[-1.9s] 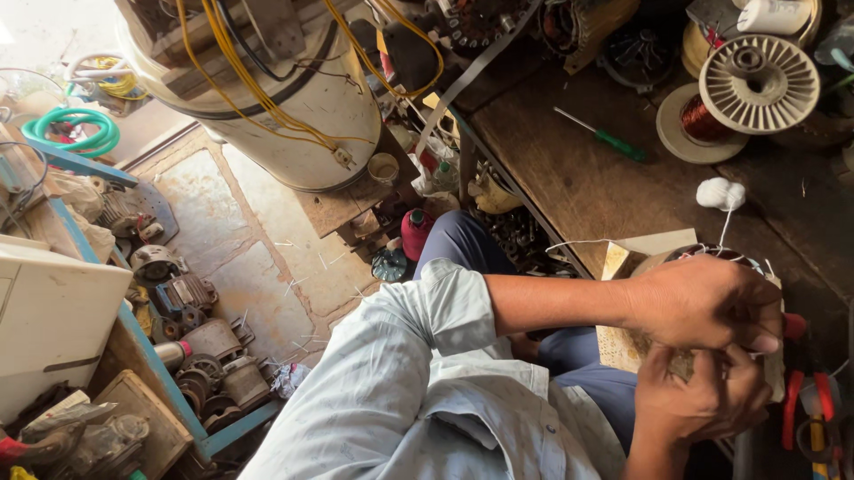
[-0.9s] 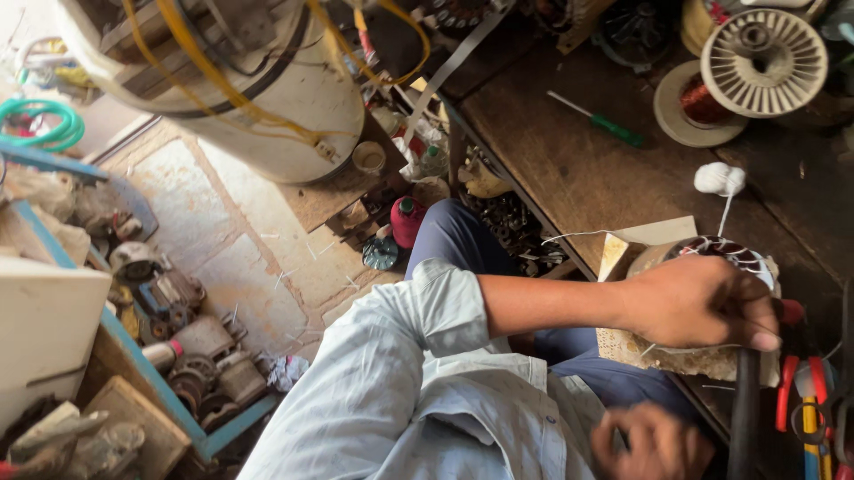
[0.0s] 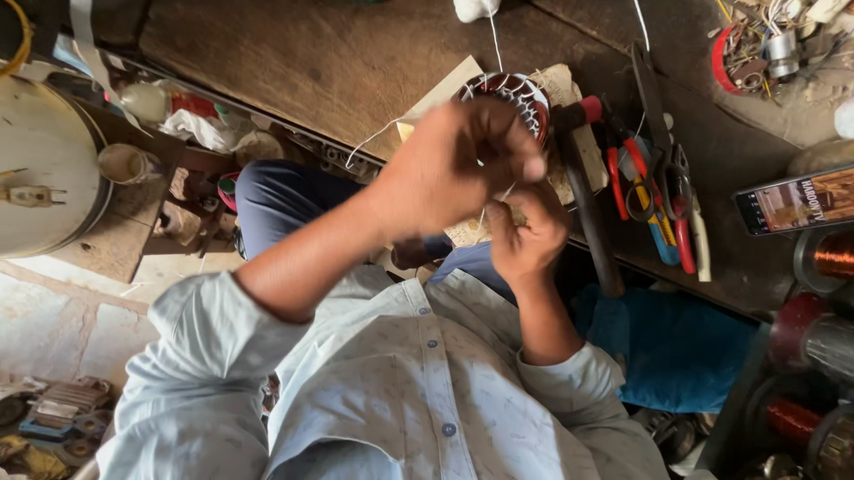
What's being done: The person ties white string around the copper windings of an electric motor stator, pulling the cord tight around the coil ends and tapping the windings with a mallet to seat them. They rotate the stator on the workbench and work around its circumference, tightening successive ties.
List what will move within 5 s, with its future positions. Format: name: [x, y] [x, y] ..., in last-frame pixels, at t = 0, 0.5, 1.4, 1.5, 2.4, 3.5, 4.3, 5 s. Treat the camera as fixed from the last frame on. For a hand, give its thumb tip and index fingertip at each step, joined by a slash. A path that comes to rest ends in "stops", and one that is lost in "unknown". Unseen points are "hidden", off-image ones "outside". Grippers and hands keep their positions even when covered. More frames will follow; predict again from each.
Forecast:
motor stator with copper windings: [507, 113] [502, 123] [510, 107] [508, 107] [492, 126] [489, 124] [494, 137] [494, 137]
red-tipped mallet: [582, 180] [582, 180] [582, 180] [582, 180] [582, 180] [582, 180] [582, 180] [634, 166]
white lacing string: [496, 203] [517, 176] [530, 153] [528, 144] [482, 190] [473, 254] [497, 294] [486, 229]
left hand: [538, 171]/[531, 166] [476, 181]/[489, 156] [499, 165]/[489, 147] [497, 166]/[488, 143] [466, 186]/[490, 163] [491, 188]/[477, 161] [486, 248]/[482, 227] [475, 284]/[497, 263]
right hand: [490, 194]/[497, 193] [532, 180]/[535, 177] [579, 126]/[578, 136] [568, 119]/[568, 118] [453, 206]/[495, 200] [522, 338]/[509, 358] [553, 410]/[522, 417] [618, 205]/[641, 184]

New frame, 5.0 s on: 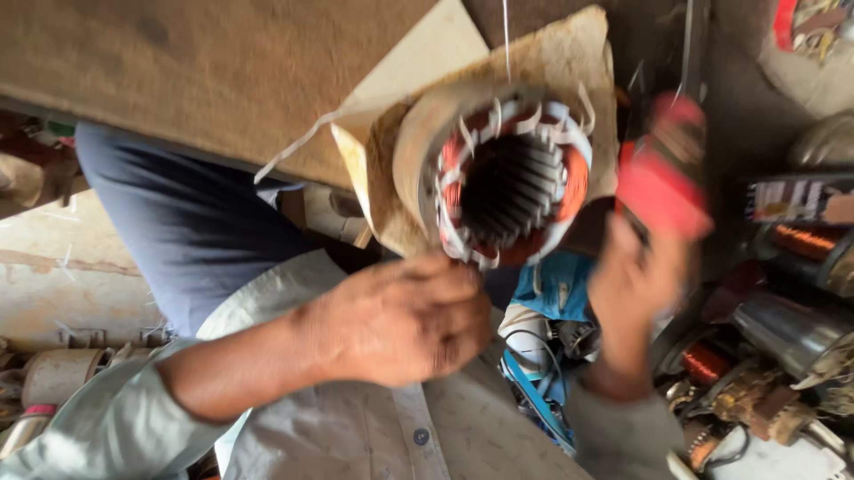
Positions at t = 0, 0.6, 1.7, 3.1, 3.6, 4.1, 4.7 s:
motor stator with copper windings: [496, 173] [496, 173] [496, 173] [515, 167] [439, 106] [428, 171] [409, 138]
red-tipped mallet: [660, 187] [701, 272] [667, 242] hidden hidden [570, 190] [570, 190]
white lacing string: [467, 264] [470, 277] [460, 298] [480, 240] [397, 191] [402, 225] [406, 261]
left hand: [454, 343]/[482, 316] [450, 345]/[479, 326] [448, 349]/[471, 339] [456, 258]/[453, 233] [380, 197]/[374, 173] [374, 258]/[360, 242] [397, 346]/[393, 310]
right hand: [620, 211]/[653, 188] [698, 343]/[659, 297] [702, 281]/[642, 262] [482, 231]/[514, 213] [411, 184]/[427, 156] [394, 243]/[406, 213] [401, 314]/[397, 308]

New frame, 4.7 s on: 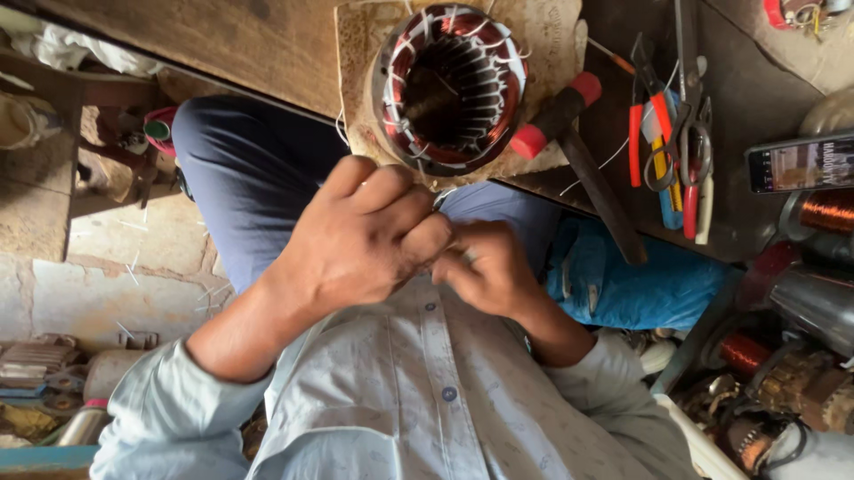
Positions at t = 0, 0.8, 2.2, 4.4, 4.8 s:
red-tipped mallet: [583, 157] [624, 142] [648, 126] stops
white lacing string: [443, 197] hidden [440, 165] [555, 187] [444, 239]
left hand: [436, 257]/[433, 224] [420, 194]/[413, 206] [470, 246]/[464, 222] [460, 195]/[445, 182] [474, 226]/[450, 176]
right hand: [437, 256]/[433, 252] [599, 149]/[629, 137] [456, 221]/[457, 227] unknown

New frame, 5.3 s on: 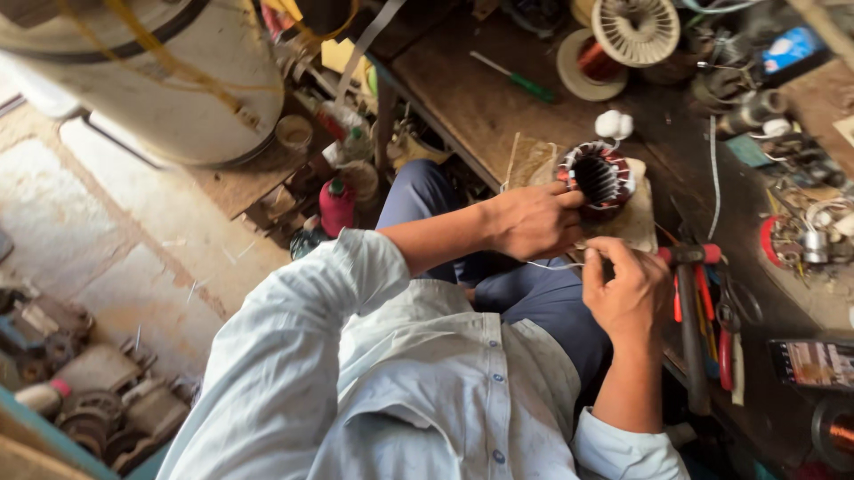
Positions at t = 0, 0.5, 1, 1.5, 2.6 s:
white lacing string: [554, 265] [554, 281] [615, 256] [603, 252] hidden
left hand: [566, 252]/[561, 234] [562, 254]/[558, 238] [541, 228]/[534, 245] [534, 251]/[516, 267] [546, 245]/[535, 257]
right hand: [587, 249]/[592, 243] [600, 266]/[602, 266] [658, 251]/[675, 244] [612, 249]/[627, 236] [609, 232]/[616, 228]

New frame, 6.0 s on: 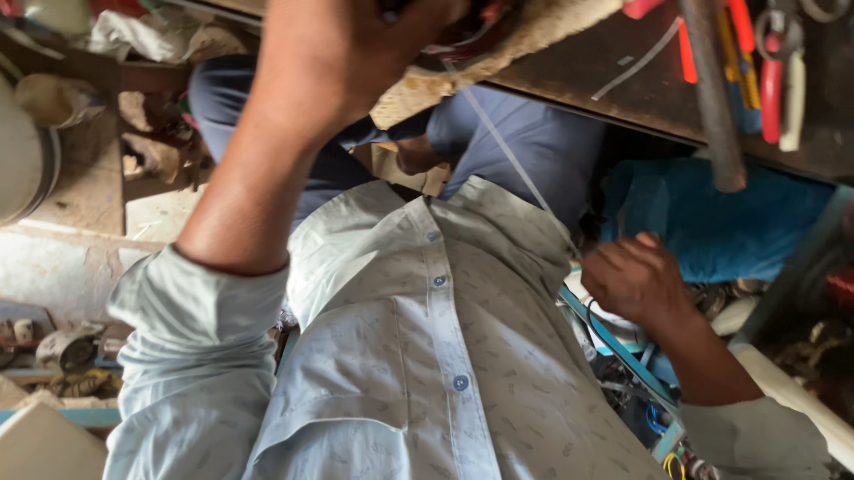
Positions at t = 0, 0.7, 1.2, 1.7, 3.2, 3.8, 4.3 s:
motor stator with copper windings: hidden [452, 21] outside outside [456, 2] outside outside
white lacing string: [514, 163] [450, 96] [402, 162] [460, 123] [435, 121] hidden hidden
right hand: [578, 261]/[588, 266] [442, 127]/[477, 87] [427, 189]/[399, 172] [520, 231]/[469, 254] [475, 212]/[453, 229] outside outside

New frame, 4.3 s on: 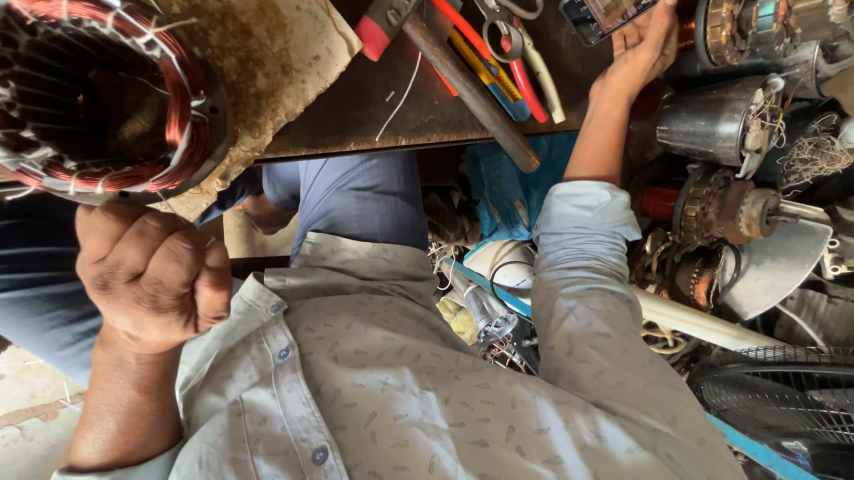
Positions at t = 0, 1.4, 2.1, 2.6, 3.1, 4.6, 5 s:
red-tipped mallet: [451, 69] [721, 19] [695, 12] [722, 9] [616, 30] outside [721, 57]
left hand: [221, 239]/[205, 242] [255, 250]/[239, 255] [251, 246]/[231, 254] [253, 246]/[234, 251] [252, 238]/[239, 237] [257, 251]/[239, 254] [258, 255]/[241, 257]
right hand: outside outside outside [670, 8]/outside [595, 32]/outside outside [815, 16]/outside

